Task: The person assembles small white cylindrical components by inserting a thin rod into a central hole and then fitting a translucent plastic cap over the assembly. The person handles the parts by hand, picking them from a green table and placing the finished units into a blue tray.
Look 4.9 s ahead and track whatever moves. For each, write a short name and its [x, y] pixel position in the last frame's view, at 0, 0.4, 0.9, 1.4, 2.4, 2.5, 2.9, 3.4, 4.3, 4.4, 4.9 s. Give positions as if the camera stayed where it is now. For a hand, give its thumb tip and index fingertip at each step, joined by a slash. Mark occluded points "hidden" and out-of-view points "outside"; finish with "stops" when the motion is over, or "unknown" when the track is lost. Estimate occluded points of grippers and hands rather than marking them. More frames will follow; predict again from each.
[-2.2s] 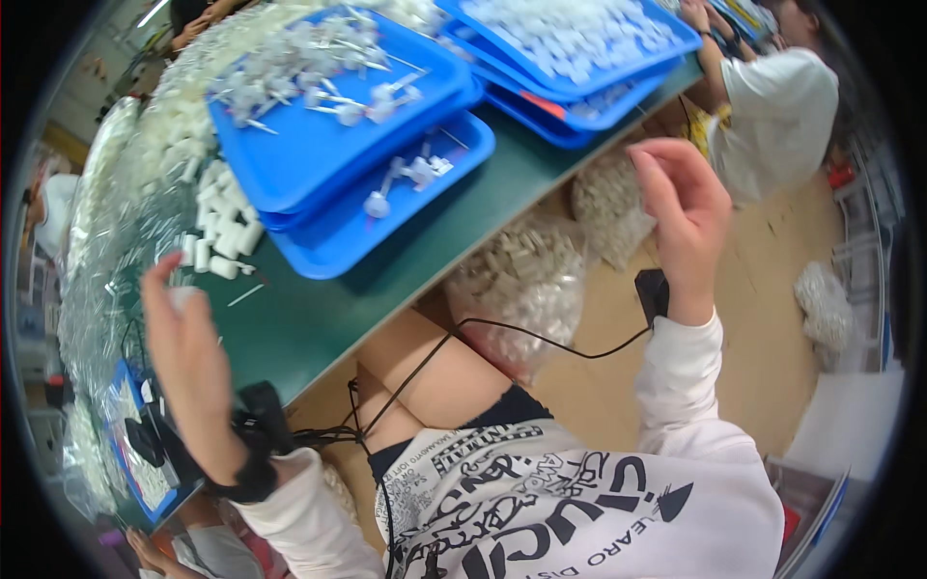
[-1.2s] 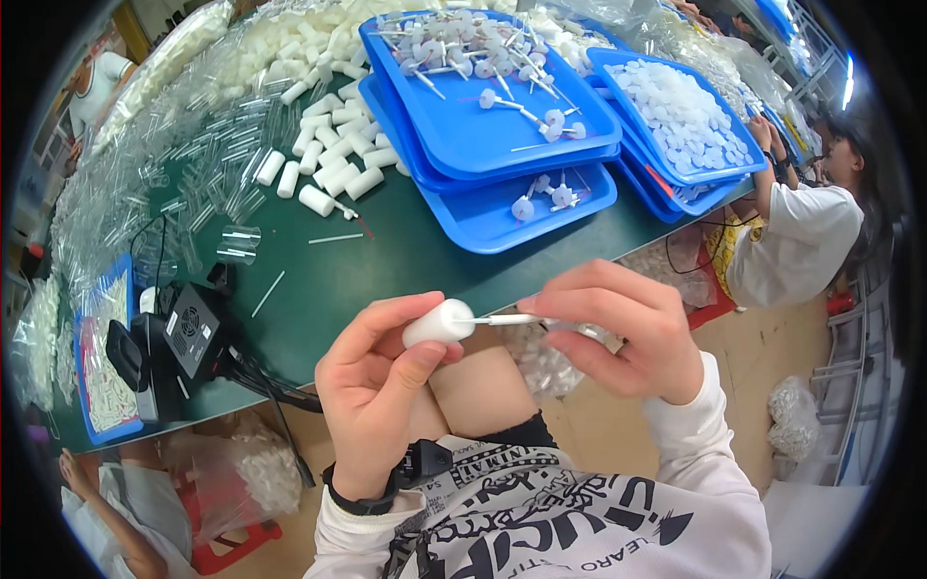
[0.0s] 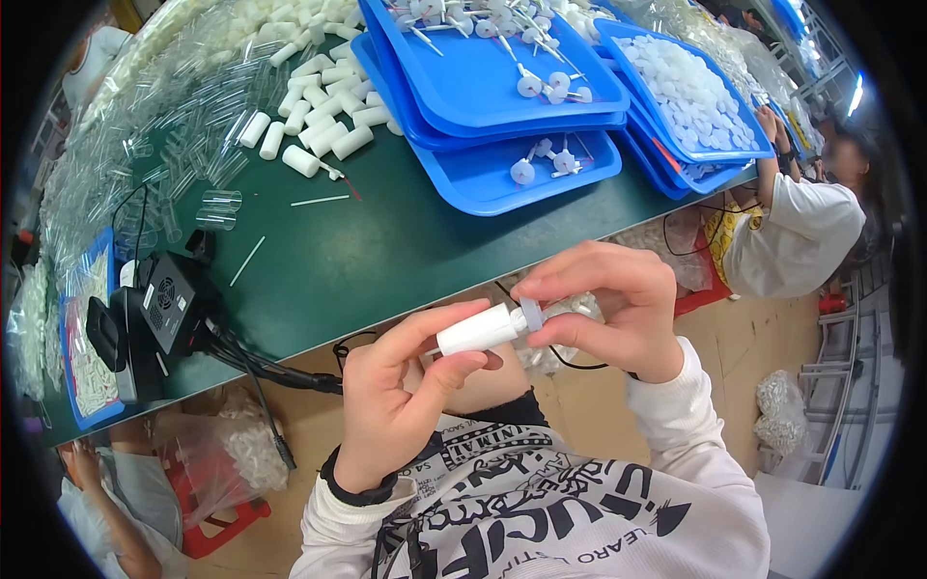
white foam cylinder: [477, 331] [482, 275] [477, 273] [539, 234] [536, 296] [535, 296] [536, 291] [524, 308] [487, 367] [485, 378] [480, 376]
translucent cap with rod and wires: [529, 314] [525, 265] [514, 257] [591, 225] [585, 290] [577, 289] [581, 281] [560, 311] [525, 359] [522, 370] [510, 367]
clear tube: hidden hidden hidden [373, 266] [451, 322] [460, 318] [460, 321] [475, 325] [478, 369] [480, 379] [476, 377]
left hand: [474, 354]/[479, 304] [434, 293]/[411, 229] [217, 197]/[219, 189] [373, 278]/[353, 241] [450, 340]/[447, 299] [451, 340]/[450, 300] [452, 340]/[449, 300] [454, 345]/[457, 310] [466, 390]/[456, 357] [476, 396]/[466, 366] [467, 390]/[467, 365]
right hand: [532, 341]/[534, 299] [511, 297]/[519, 245] [501, 278]/[501, 237] [560, 249]/[573, 195] [556, 315]/[549, 275] [548, 314]/[541, 274] [544, 302]/[539, 268] [535, 321]/[530, 294] [519, 379]/[500, 324] [523, 385]/[499, 340] [507, 379]/[480, 343]

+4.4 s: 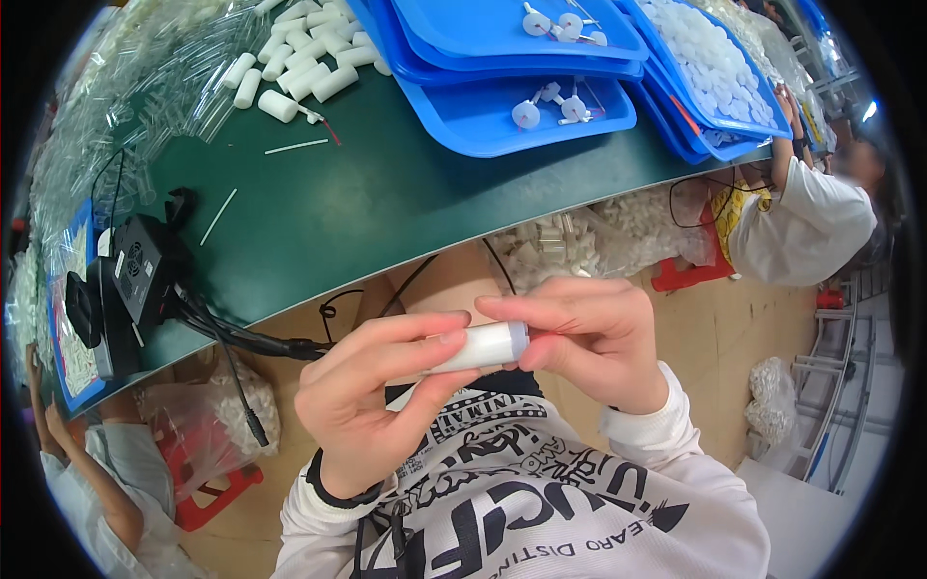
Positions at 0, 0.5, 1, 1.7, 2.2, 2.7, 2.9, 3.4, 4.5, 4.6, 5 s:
white foam cylinder: [475, 347] [469, 344] [460, 349] [460, 360] [453, 357] [447, 344] [422, 317] [423, 290] [438, 308] [435, 307] [429, 301]
translucent cap with rod and wires: [519, 340] [505, 335] [493, 318] [485, 342] [478, 337] [466, 328] [438, 297] [419, 270] [433, 295] [432, 294] [427, 276]
clear tube: [469, 349] [465, 345] [457, 352] [458, 362] [451, 360] [445, 346] [421, 320] [425, 294] [438, 310] [435, 309] [428, 307]
left hand: [464, 368]/[453, 333] [454, 360]/[454, 332] [467, 374]/[468, 321] [465, 372]/[466, 333] [455, 366]/[465, 332] [447, 353]/[460, 333] [430, 322]/[433, 291] [413, 299]/[431, 284] [412, 294]/[439, 287] [411, 292]/[436, 291] [410, 276]/[439, 291]
right hand: [519, 357]/[493, 303] [501, 349]/[471, 305] [498, 339]/[498, 297] [495, 360]/[490, 328] [480, 364]/[480, 320] [472, 348]/[470, 310] [500, 292]/[505, 246] [437, 311]/[413, 336] [432, 324]/[419, 335] [435, 320]/[418, 349] [444, 294]/[420, 351]

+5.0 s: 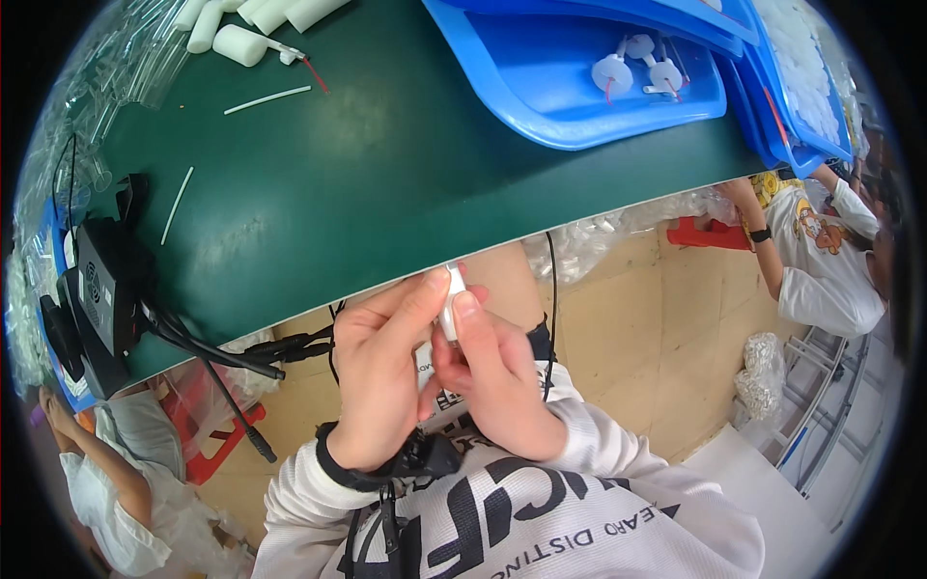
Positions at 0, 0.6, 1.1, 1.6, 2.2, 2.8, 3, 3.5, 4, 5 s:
white foam cylinder: [452, 301] [451, 296] [461, 376] [466, 353] [479, 340] hidden hidden hidden hidden hidden
translucent cap with rod and wires: [450, 268] [439, 261] [496, 348] [500, 329] [520, 321] hidden hidden hidden hidden hidden
clear tube: [450, 308] [455, 306] [458, 379] [460, 356] [472, 343] hidden hidden hidden hidden hidden
white foam cylinder: hidden hidden hidden hidden hidden hidden hidden hidden [216, 29] [497, 309]
left hand: [429, 273]/[463, 283] [462, 280]/[452, 286] [494, 370]/[463, 343] [476, 359]/[440, 351] [476, 368]/[443, 353] [443, 521]/[386, 441] [163, 64]/[138, 45] [149, 63]/[125, 38] [212, 61]/[195, 38] [494, 362]/[477, 307]
right hand: [471, 296]/[439, 360] [475, 265]/[444, 324] [537, 357]/[534, 314] [496, 346]/[494, 299] [512, 341]/[527, 291] [556, 174]/[576, 172] [586, 163]/[598, 176] [660, 235]/[649, 247] outside outside

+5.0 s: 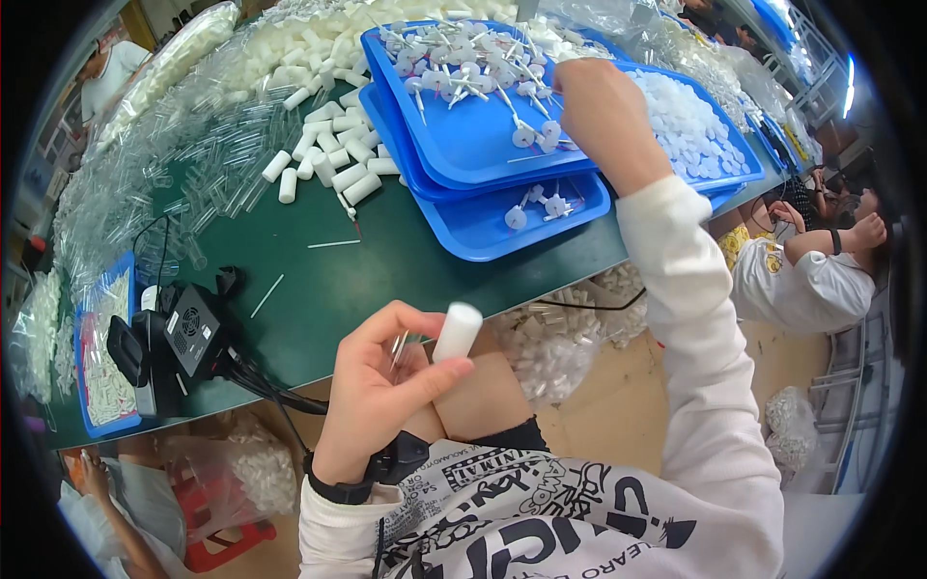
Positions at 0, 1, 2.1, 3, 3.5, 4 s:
white foam cylinder: [456, 334] [423, 330] [402, 323] [424, 364] [439, 365] [446, 361]
translucent cap with rod and wires: hidden hidden hidden [550, 289] [531, 332] [499, 341]
clear tube: [398, 349] [372, 341] [360, 346] [376, 379] [395, 410] hidden
left hand: [459, 365]/[446, 334] [420, 352]/[404, 325] [399, 344]/[387, 322] [431, 391]/[397, 359] [437, 380]/[417, 367] [438, 378]/[424, 370]
right hand: [573, 100]/[563, 86] [488, 75]/[504, 76] [421, 63]/[417, 57] [532, 312]/[555, 271] [507, 353]/[529, 325] [490, 361]/[503, 332]

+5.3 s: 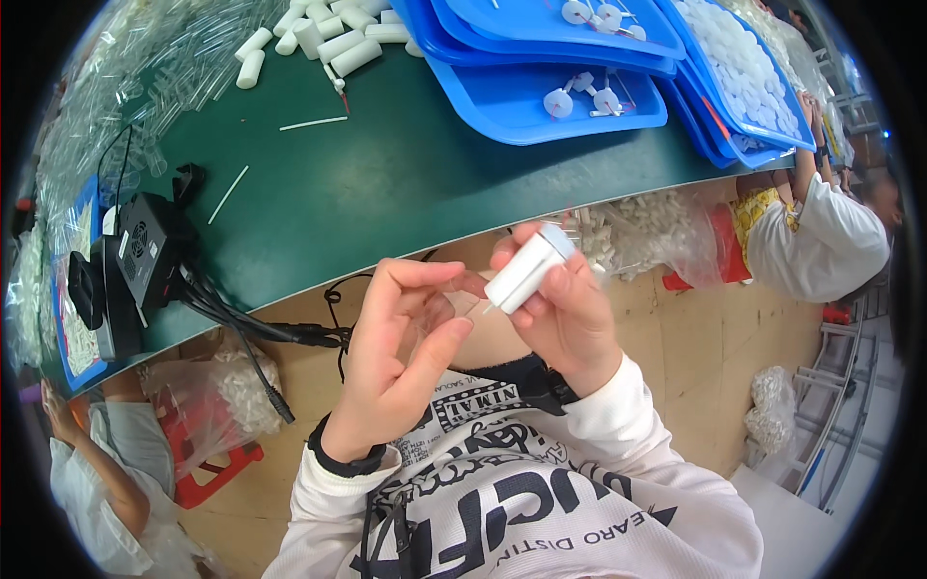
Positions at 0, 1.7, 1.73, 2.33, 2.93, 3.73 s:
white foam cylinder: [523, 272] [502, 287] [498, 290] [472, 330] [491, 341] [491, 364]
translucent cap with rod and wires: [556, 240] [541, 264] [537, 269] [508, 311] [509, 338] [509, 357]
clear tube: [442, 310] [452, 319] [452, 319] [458, 335] [486, 343] [486, 366]
left hand: [458, 324]/[452, 263] [472, 331]/[461, 287] [472, 331]/[462, 287] [471, 343]/[457, 311] [473, 350]/[478, 324] [476, 366]/[482, 358]
right hand: [542, 277]/[515, 228] [500, 300]/[520, 254] [497, 302]/[516, 256] [501, 325]/[477, 267] [510, 347]/[487, 310] [504, 380]/[502, 329]

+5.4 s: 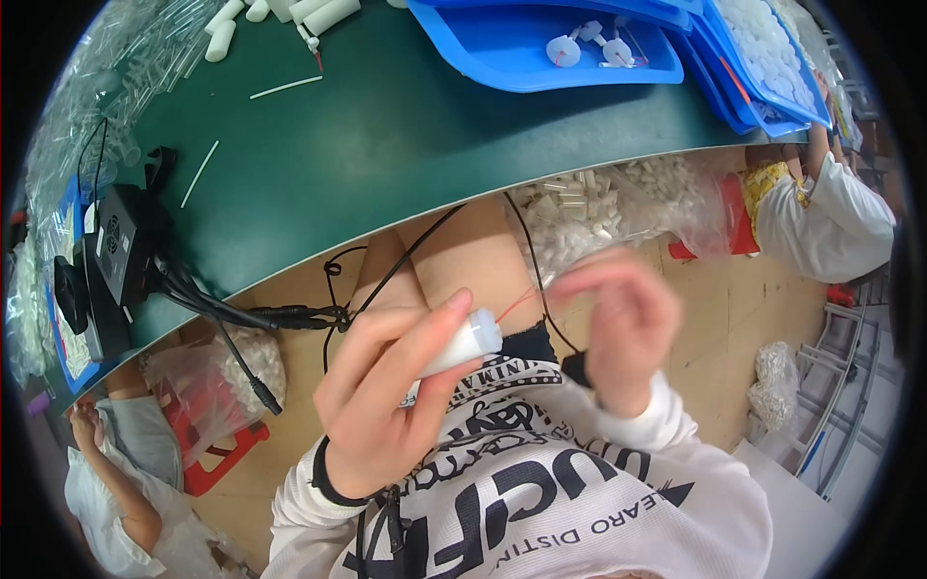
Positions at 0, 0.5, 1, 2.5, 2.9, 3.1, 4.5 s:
white foam cylinder: [456, 346] [478, 343] [450, 303] hidden hidden hidden hidden
translucent cap with rod and wires: [485, 331] [489, 336] [497, 284] hidden hidden hidden hidden
clear tube: [452, 349] [476, 344] [444, 306] hidden hidden hidden hidden
left hand: [462, 358]/[461, 301] [436, 350]/[470, 314] [444, 329]/[389, 318] [184, 143]/[174, 94] [192, 158]/[187, 112] [170, 156]/[156, 135] [196, 57]/[183, 52]
right hand: [545, 327]/[551, 265] [478, 368]/[486, 319] [479, 325]/[511, 264] [533, 185]/[543, 169] [575, 202]/[578, 198] [616, 248]/[613, 246] [696, 195]/[697, 179]

